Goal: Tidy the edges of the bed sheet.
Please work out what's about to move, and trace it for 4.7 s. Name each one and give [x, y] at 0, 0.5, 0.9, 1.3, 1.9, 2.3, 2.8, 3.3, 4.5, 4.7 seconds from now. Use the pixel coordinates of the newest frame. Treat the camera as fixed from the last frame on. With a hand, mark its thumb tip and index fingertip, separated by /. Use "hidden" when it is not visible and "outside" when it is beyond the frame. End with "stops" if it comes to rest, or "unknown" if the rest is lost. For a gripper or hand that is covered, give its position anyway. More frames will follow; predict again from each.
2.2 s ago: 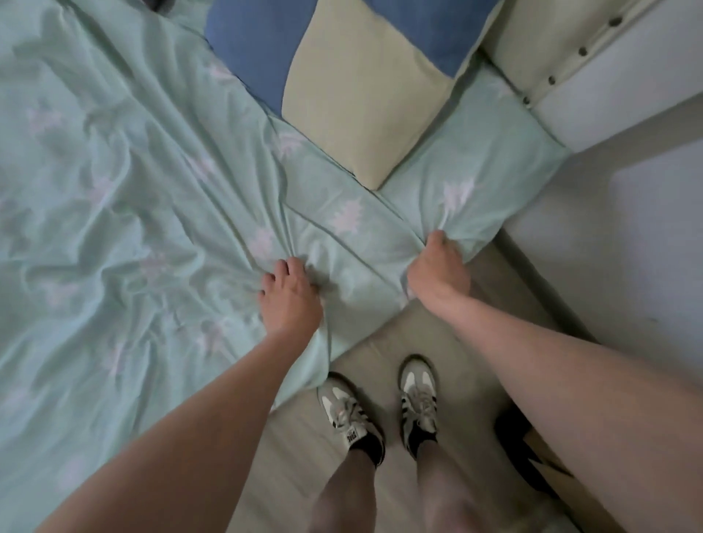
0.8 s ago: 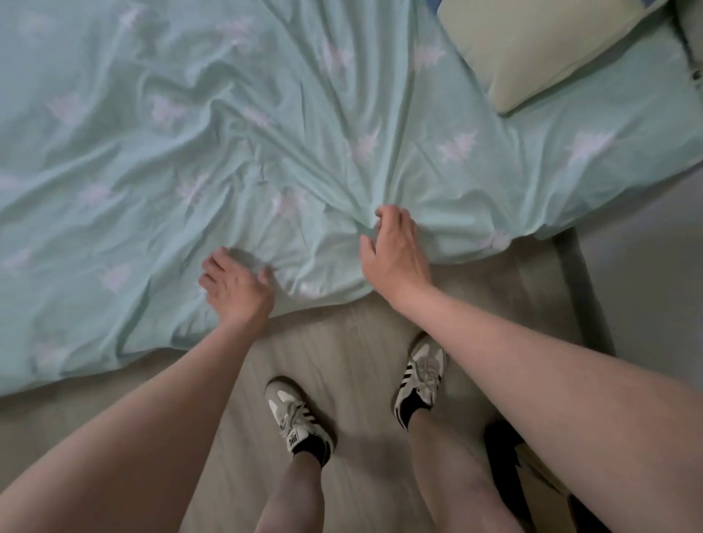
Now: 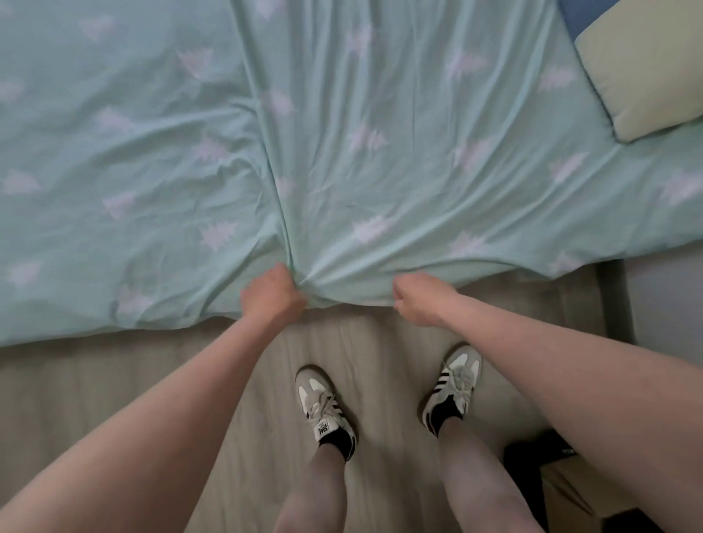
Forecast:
mint green patterned bed sheet: [297, 143] [287, 152] [236, 160] [203, 134] stops
left hand: [288, 291]/[284, 281] [232, 271]/[225, 256] [184, 296]/[180, 283] [172, 279]/[174, 282] [247, 62]/[253, 73] [115, 24]/[107, 36] outside outside outside outside
right hand: [403, 294]/[401, 291] [387, 253]/[392, 229] [314, 297]/[313, 268] [297, 246]/[302, 238] [351, 52]/[353, 60] [233, 1]/outside outside [18, 225]/[75, 207] outside outside

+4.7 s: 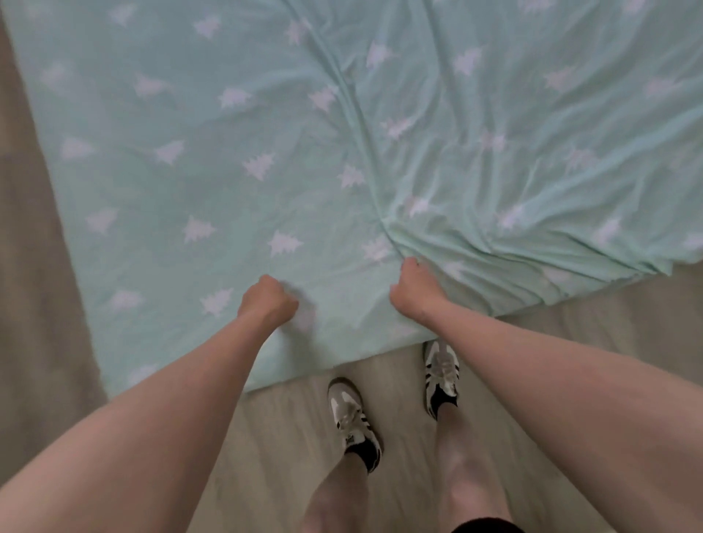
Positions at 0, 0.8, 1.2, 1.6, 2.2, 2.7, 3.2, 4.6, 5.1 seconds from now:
mint green patterned bed sheet: [362, 154] [270, 208] [258, 219] [234, 244] [196, 259] [190, 270] [169, 278] [351, 198] [444, 64]
left hand: [284, 301]/[273, 299] [180, 346]/[180, 335] [142, 364]/[105, 367] [120, 381]/[115, 372] [77, 400]/[77, 401] [103, 425]/[102, 434] [74, 436]/[79, 436] [362, 345]/[364, 323] [501, 292]/[500, 283]
right hand: [399, 286]/[408, 272] [318, 308]/[325, 302] [284, 329]/[292, 323] [252, 355]/[262, 340] [198, 387]/[209, 380] [195, 398]/[201, 384] [176, 405]/[182, 393] [437, 326]/[439, 321] [576, 304]/[572, 286]

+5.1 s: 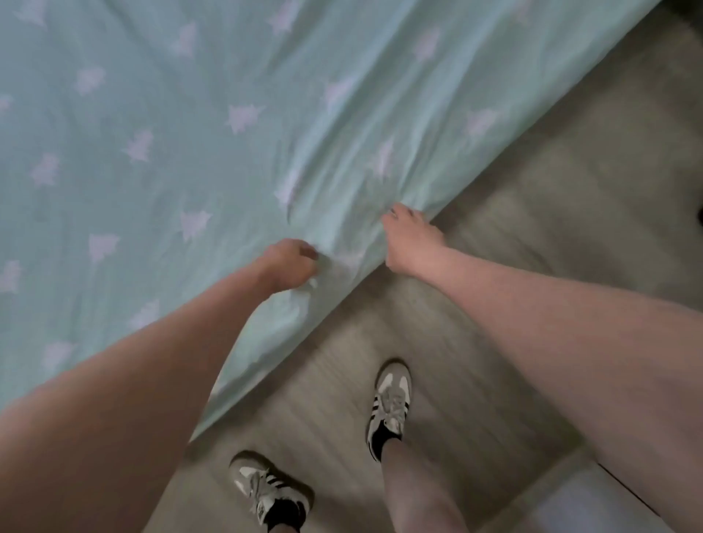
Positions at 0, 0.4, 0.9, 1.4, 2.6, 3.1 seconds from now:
mint green patterned bed sheet: [220, 143] [220, 143] [220, 143] [220, 143] [220, 143] outside
left hand: [308, 265]/[315, 253] [375, 181]/[382, 189] outside outside outside outside
right hand: [393, 242]/[391, 223] [494, 179]/[490, 189] outside outside outside outside

